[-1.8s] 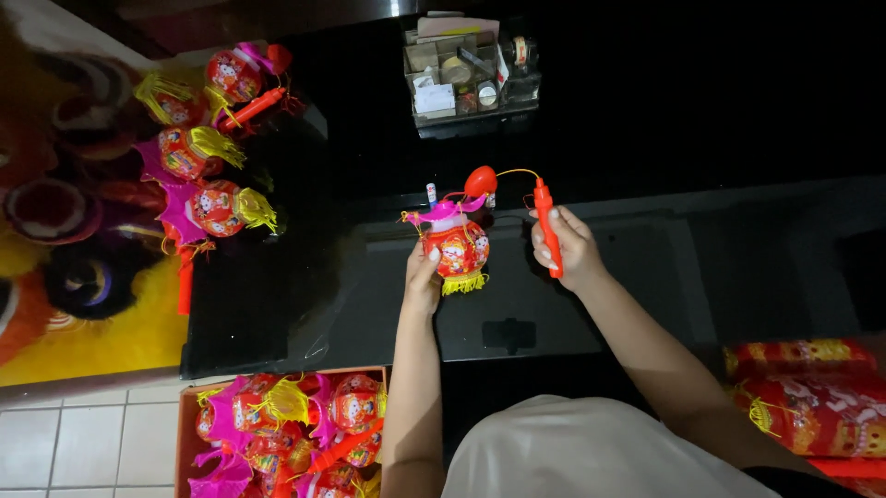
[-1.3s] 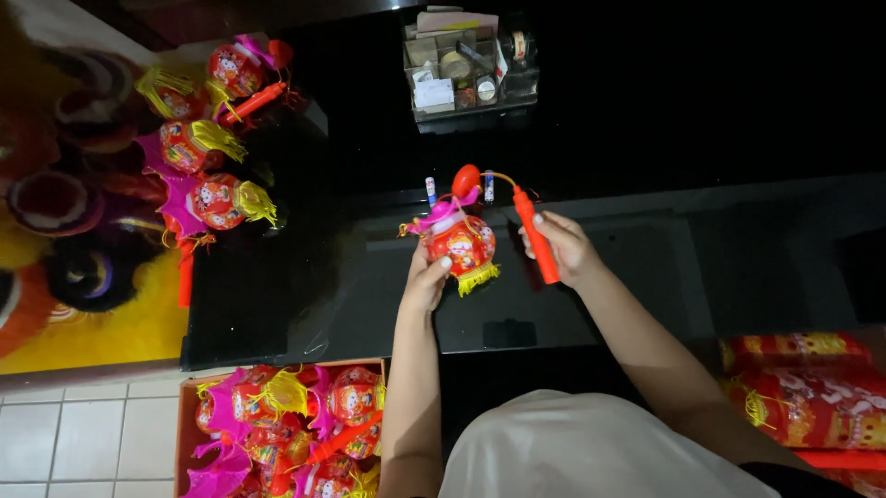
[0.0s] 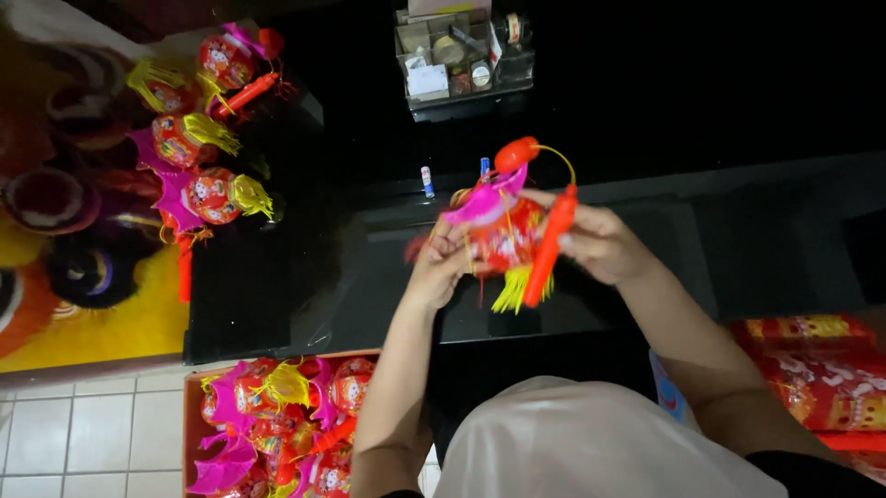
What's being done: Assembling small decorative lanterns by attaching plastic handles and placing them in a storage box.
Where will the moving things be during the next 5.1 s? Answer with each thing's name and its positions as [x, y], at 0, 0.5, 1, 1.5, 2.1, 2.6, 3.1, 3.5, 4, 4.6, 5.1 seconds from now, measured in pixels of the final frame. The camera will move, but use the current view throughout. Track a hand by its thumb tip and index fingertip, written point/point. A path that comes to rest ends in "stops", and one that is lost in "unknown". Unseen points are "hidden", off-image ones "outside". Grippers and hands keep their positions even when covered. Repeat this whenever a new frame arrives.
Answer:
red lantern with pink top and yellow tassel: [504, 235] [454, 239] [430, 240] [402, 240] [391, 238] stops
red plastic lantern handle: [550, 249] [579, 220] [560, 210] [527, 231] [511, 223] [501, 216] stops
left hand: [476, 253]/[469, 212] [427, 230]/[460, 217] [403, 230]/[425, 225] [392, 231]/[379, 232] [493, 202]/[500, 187] [481, 202]/[483, 190] [465, 201]/[467, 189] stops
right hand: [551, 239]/[530, 224] [579, 187]/[558, 214] [560, 185]/[534, 197] [519, 216]/[508, 223] [514, 225]/[502, 203] [502, 228]/[499, 202] [514, 216]/[511, 201] [521, 214]/[516, 201] [521, 214]/[517, 204] [523, 211]/[520, 198] [515, 218]/[512, 204]

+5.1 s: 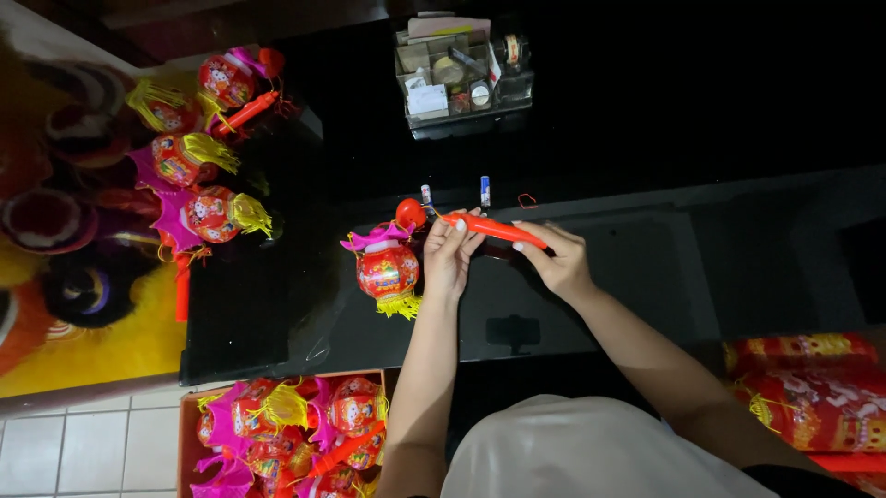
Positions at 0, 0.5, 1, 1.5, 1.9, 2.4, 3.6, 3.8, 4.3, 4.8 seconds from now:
red lantern with pink top and yellow tassel: [388, 270] [388, 270] [383, 270] [372, 276] [372, 276] [372, 276] [392, 259] [405, 247] stops
red plastic lantern handle: [501, 231] [502, 231] [507, 231] [458, 233] [443, 238] [436, 240] [511, 235] [509, 239] stops
blue and white battery: [426, 196] [426, 196] [426, 196] [426, 196] [426, 196] [408, 184] [537, 184] [530, 189] stops
blue and white battery: [485, 191] [485, 191] [485, 191] [485, 191] hidden hidden [549, 220] [542, 224] stops
left hand: [463, 223]/[464, 210] [464, 222]/[463, 213] [446, 219]/[446, 217] [448, 220]/[440, 223] [432, 219]/[428, 227] [425, 219]/[422, 227] [526, 223]/[505, 218] [520, 229]/[499, 225] [517, 229]/[493, 226] [517, 233]/[491, 225]
right hand: [516, 239]/[513, 225] [519, 243]/[512, 231] [521, 239]/[514, 238] [489, 245]/[483, 223] [443, 190]/[468, 152] [404, 193]/[416, 153] [538, 180]/[545, 163] [526, 189]/[534, 170] [530, 186]/[545, 169] [529, 187]/[543, 170]

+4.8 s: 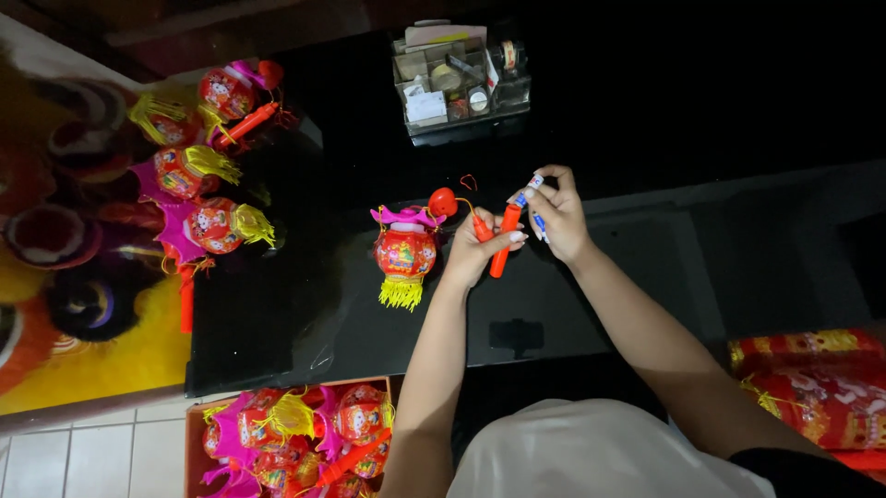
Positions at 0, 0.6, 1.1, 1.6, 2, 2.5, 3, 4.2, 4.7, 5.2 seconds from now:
red lantern with pink top and yellow tassel: [406, 250] [406, 250] [406, 250] [406, 250] [406, 250] [406, 250] [406, 250] [397, 248] [384, 254] [380, 263]
red plastic lantern handle: [504, 241] [504, 243] [499, 238] [502, 241] [506, 246] [506, 246] [504, 246] [484, 221] [492, 233] [492, 228]
blue and white battery: [540, 227] [538, 232] [554, 214] [543, 186] [544, 188] [534, 194] [532, 196] [472, 187] hidden hidden
left hand: [517, 236]/[491, 229] [521, 239]/[492, 229] [513, 228]/[487, 225] [517, 232]/[490, 227] [524, 241]/[498, 233] [522, 241]/[496, 233] [521, 242]/[494, 234] [482, 211]/[462, 221] [451, 200]/[454, 203] [470, 206]/[467, 192]
right hand: [528, 190]/[541, 173] [520, 195]/[525, 191] [550, 169]/[530, 179] [531, 189]/[531, 171] [548, 175]/[541, 167] [536, 187]/[538, 172] [533, 190]/[533, 178] [481, 240]/[490, 191] [491, 244]/[487, 217] [496, 239]/[490, 221]

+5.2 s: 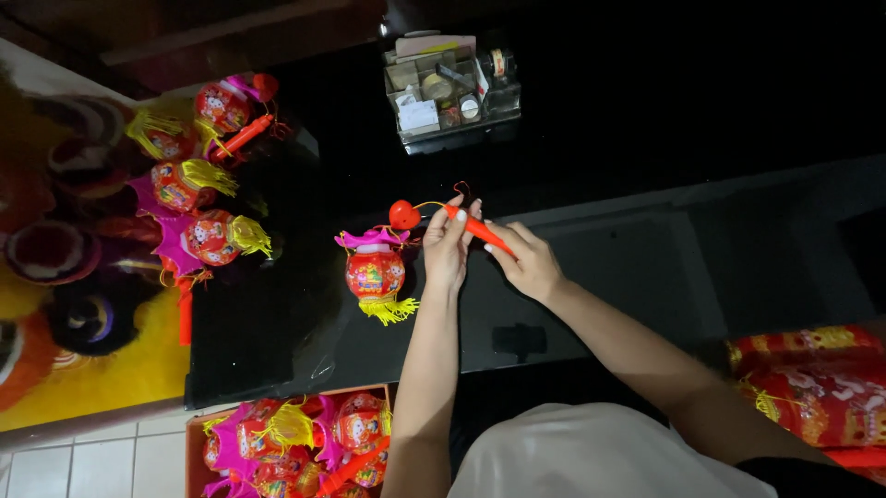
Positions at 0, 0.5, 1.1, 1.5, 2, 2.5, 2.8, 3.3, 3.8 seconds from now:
red plastic lantern handle: [486, 234] [484, 229] [483, 231] [486, 233] [487, 232] [496, 240] stops
left hand: [464, 213]/[460, 198] [460, 211]/[463, 196] [469, 218]/[472, 200] [460, 214]/[467, 200] [471, 221]/[469, 211] [480, 230]/[478, 210] [478, 228]/[476, 207] stops
right hand: [490, 244]/[483, 227] [498, 244]/[489, 226] [492, 238]/[487, 235] [484, 249]/[487, 229] [498, 237]/[490, 243] [496, 249]/[497, 250] [499, 234]/[482, 235] stops

